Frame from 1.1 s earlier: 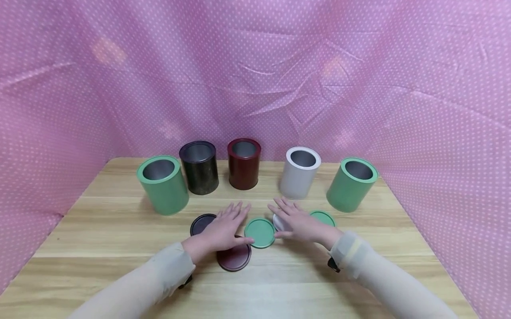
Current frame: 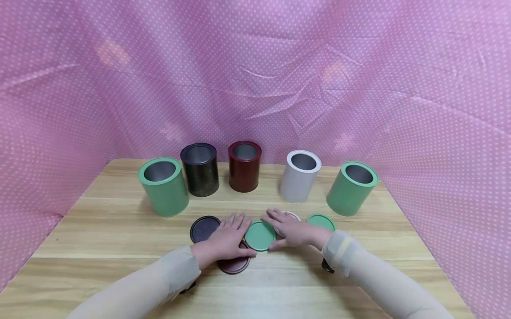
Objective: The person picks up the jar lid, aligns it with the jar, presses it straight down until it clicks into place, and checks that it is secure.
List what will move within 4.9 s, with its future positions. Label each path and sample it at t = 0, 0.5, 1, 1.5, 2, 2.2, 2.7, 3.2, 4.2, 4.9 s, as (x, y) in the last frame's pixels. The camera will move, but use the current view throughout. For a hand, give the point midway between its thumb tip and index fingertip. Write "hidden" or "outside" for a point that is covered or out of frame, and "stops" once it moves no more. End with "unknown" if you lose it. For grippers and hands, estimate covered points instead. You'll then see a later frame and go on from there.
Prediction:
green round jar lid: (260, 236) (260, 237) (259, 235) (258, 232) (257, 227) (256, 221) (249, 208) (237, 199) (188, 173) (165, 166)
right hand: (261, 231) (262, 233) (261, 232) (259, 229) (259, 225) (258, 219) (250, 208) (241, 198) (198, 173) (174, 164)

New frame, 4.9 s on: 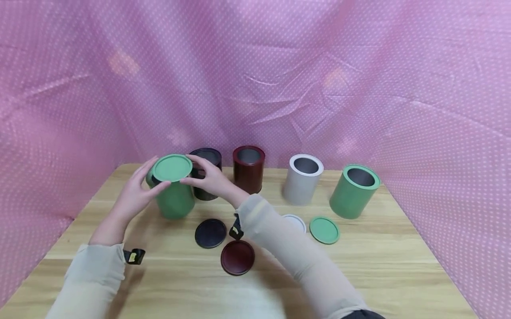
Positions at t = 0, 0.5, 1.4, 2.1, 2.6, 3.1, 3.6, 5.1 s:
green round jar lid: (172, 168) (165, 168) (160, 169) (159, 174) stops
left hand: (160, 167) (152, 168) (149, 170) (147, 174) stops
right hand: (181, 167) (170, 166) (165, 169) (164, 173) stops

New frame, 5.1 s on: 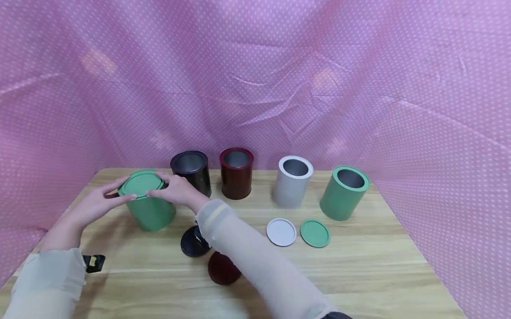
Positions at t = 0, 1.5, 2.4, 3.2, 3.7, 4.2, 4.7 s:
left hand: (130, 184) (138, 192) (181, 224) (190, 237) stops
right hand: (149, 181) (172, 188) (195, 210) (201, 228) (202, 236) stops

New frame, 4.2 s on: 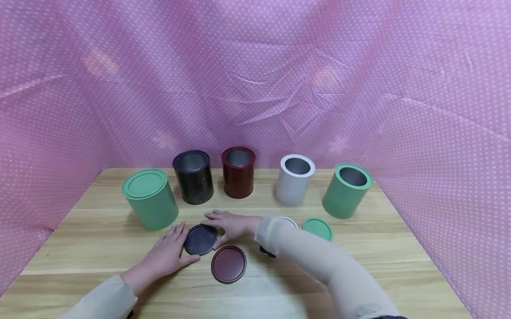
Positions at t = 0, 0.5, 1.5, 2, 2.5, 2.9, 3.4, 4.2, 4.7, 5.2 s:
black round jar lid: (200, 239) (201, 237) (206, 245) (204, 236) (205, 221) (207, 207) (205, 194) (201, 169) (199, 157) (195, 157)
left hand: (192, 242) (193, 240) (198, 248) (197, 238) (196, 222) (197, 209) (196, 197) (189, 171) (189, 157) (185, 156)
right hand: (204, 235) (205, 234) (209, 240) (207, 233) (209, 218) (212, 204) (212, 191) (206, 168) (203, 157) (199, 155)

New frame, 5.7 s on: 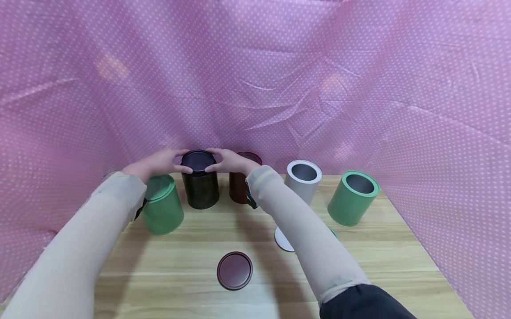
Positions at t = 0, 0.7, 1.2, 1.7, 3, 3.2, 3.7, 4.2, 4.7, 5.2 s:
left hand: (189, 161) (190, 164) (188, 165) (190, 167) (191, 164) (190, 164) (189, 165) (194, 153) (198, 167) (206, 189)

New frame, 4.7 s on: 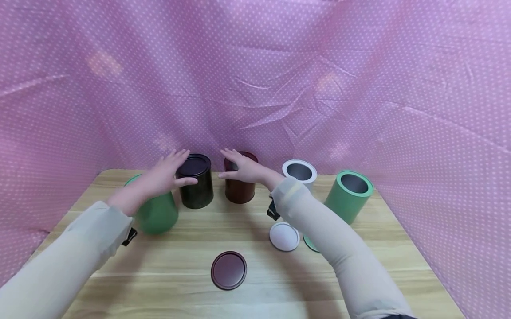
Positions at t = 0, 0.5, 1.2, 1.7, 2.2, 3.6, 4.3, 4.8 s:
left hand: (191, 166) (199, 187) (211, 220) (215, 245) (219, 263) (218, 268) (218, 267) (218, 260)
right hand: (217, 162) (231, 173) (237, 210) (236, 242) (235, 263) (231, 267) (231, 264) (228, 261)

